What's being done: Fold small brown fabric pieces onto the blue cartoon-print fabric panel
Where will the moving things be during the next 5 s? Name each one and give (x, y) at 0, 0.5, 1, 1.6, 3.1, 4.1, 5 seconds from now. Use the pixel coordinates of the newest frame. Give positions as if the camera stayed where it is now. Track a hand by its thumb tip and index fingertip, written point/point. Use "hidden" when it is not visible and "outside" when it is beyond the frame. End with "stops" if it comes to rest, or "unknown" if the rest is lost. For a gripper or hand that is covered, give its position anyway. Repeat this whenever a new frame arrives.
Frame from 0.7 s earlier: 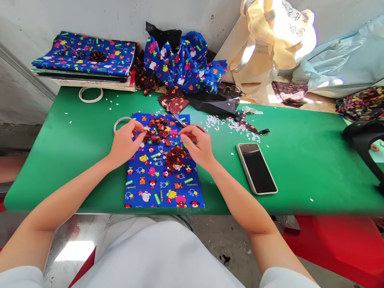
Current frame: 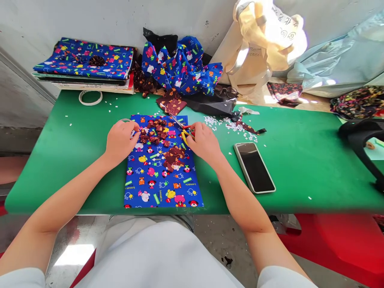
scissors with red and yellow handles: (185, 131) (184, 129) (173, 139) (171, 139) (170, 142) (176, 136) (176, 132)
white tape roll: (124, 124) (124, 125) (146, 120) (147, 125) (150, 128) (144, 121) (120, 126)
left hand: (137, 133)/(138, 131) (129, 134)/(131, 134) (143, 133)/(141, 126) (144, 138)/(146, 122) (149, 142)/(151, 134) (141, 135)/(145, 131) (134, 136)/(135, 131)
right hand: (191, 136)/(191, 132) (188, 135)/(188, 131) (179, 142)/(181, 138) (177, 142)/(178, 139) (170, 144)/(178, 143) (174, 139)/(182, 140) (178, 140)/(177, 139)

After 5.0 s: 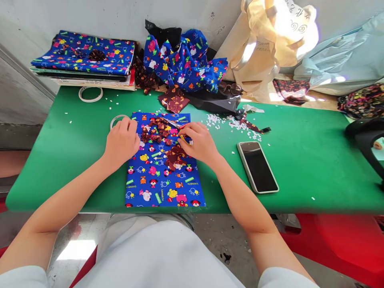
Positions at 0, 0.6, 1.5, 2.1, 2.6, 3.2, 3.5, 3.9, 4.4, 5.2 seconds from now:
small brown fabric piece: hidden (175, 151) (166, 151) (162, 154) (161, 154) (160, 155) (160, 156) (159, 156) (161, 154) (163, 154)
left hand: (135, 134)/(137, 129) (156, 149)/(158, 150) (159, 153)/(162, 155) (158, 155)/(157, 155) (157, 156)/(157, 156) (156, 157)/(157, 157) (156, 157)/(157, 157) (156, 157)/(157, 157) (159, 157)/(158, 156) (159, 157)/(160, 159)
right hand: (181, 138)/(180, 137) (181, 148)/(180, 149) (165, 152)/(168, 148) (166, 156)/(162, 153) (167, 155)/(163, 153) (166, 157)/(160, 155) (166, 157)/(159, 156) (165, 158)/(157, 157) (166, 157)/(159, 157) (165, 157)/(162, 156)

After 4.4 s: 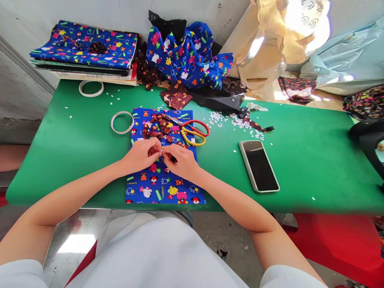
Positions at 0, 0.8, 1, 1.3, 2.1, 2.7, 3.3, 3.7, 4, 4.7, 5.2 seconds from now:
right hand: (167, 154)/(160, 154) (166, 154)/(163, 153) (165, 154)/(164, 155) (165, 154)/(164, 159) stops

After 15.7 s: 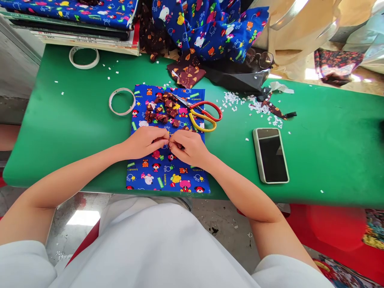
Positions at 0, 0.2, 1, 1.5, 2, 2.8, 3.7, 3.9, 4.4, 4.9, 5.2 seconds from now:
small brown fabric piece: (169, 140) (168, 140) (167, 139) (167, 140) (167, 142) (168, 140) (171, 134) (171, 133) (171, 129) stops
right hand: (171, 143)/(173, 149) (171, 143)/(172, 150) (169, 142)/(169, 148) (169, 142)/(169, 148) (170, 141)/(170, 147) (171, 138)/(169, 143) (174, 131)/(170, 135) (177, 127)/(171, 131) (239, 100)/(233, 99) (247, 102)/(240, 96) (237, 96)/(238, 99)

